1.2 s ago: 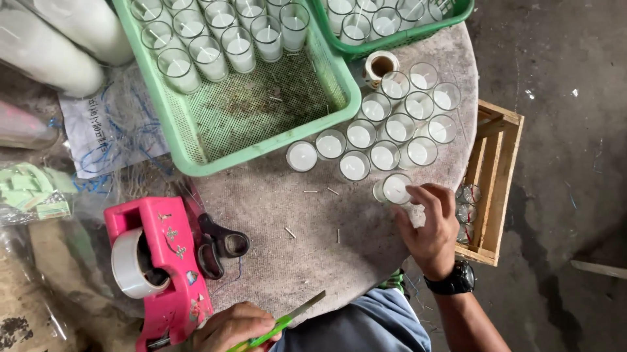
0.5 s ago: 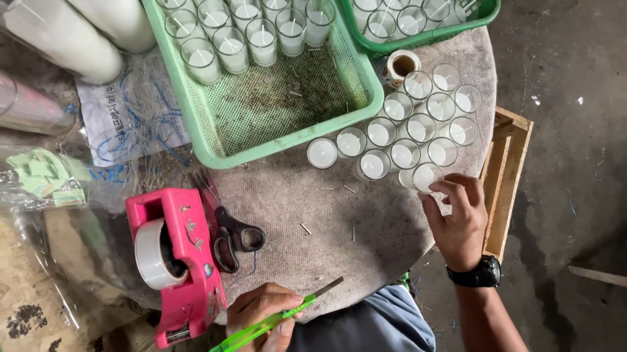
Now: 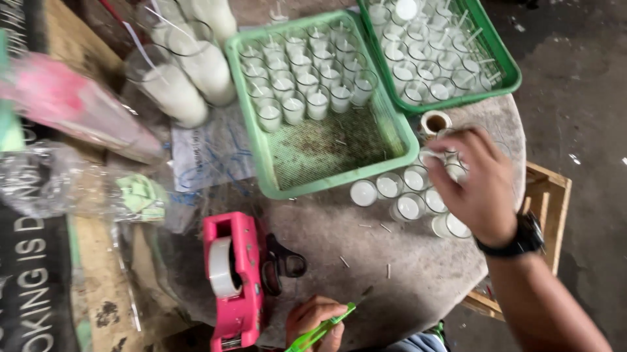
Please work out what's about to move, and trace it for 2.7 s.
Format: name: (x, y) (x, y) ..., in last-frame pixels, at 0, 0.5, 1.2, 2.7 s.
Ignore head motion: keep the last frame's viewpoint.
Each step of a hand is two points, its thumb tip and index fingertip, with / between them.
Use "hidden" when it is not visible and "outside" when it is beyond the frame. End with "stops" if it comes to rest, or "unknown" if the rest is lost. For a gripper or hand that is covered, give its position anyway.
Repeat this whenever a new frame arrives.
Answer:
green utility knife: (325, 326) (317, 332) (316, 315) (317, 301)
small white candle in glass: (316, 104) (323, 112) (409, 300) (393, 305)
left hand: (341, 326)/(346, 308) (332, 324)/(342, 314) (320, 320)/(326, 304) (323, 310)/(331, 301)
right hand: (426, 157)/(430, 149) (328, 117)/(334, 112) (421, 303)/(398, 280) (402, 274)/(362, 287)

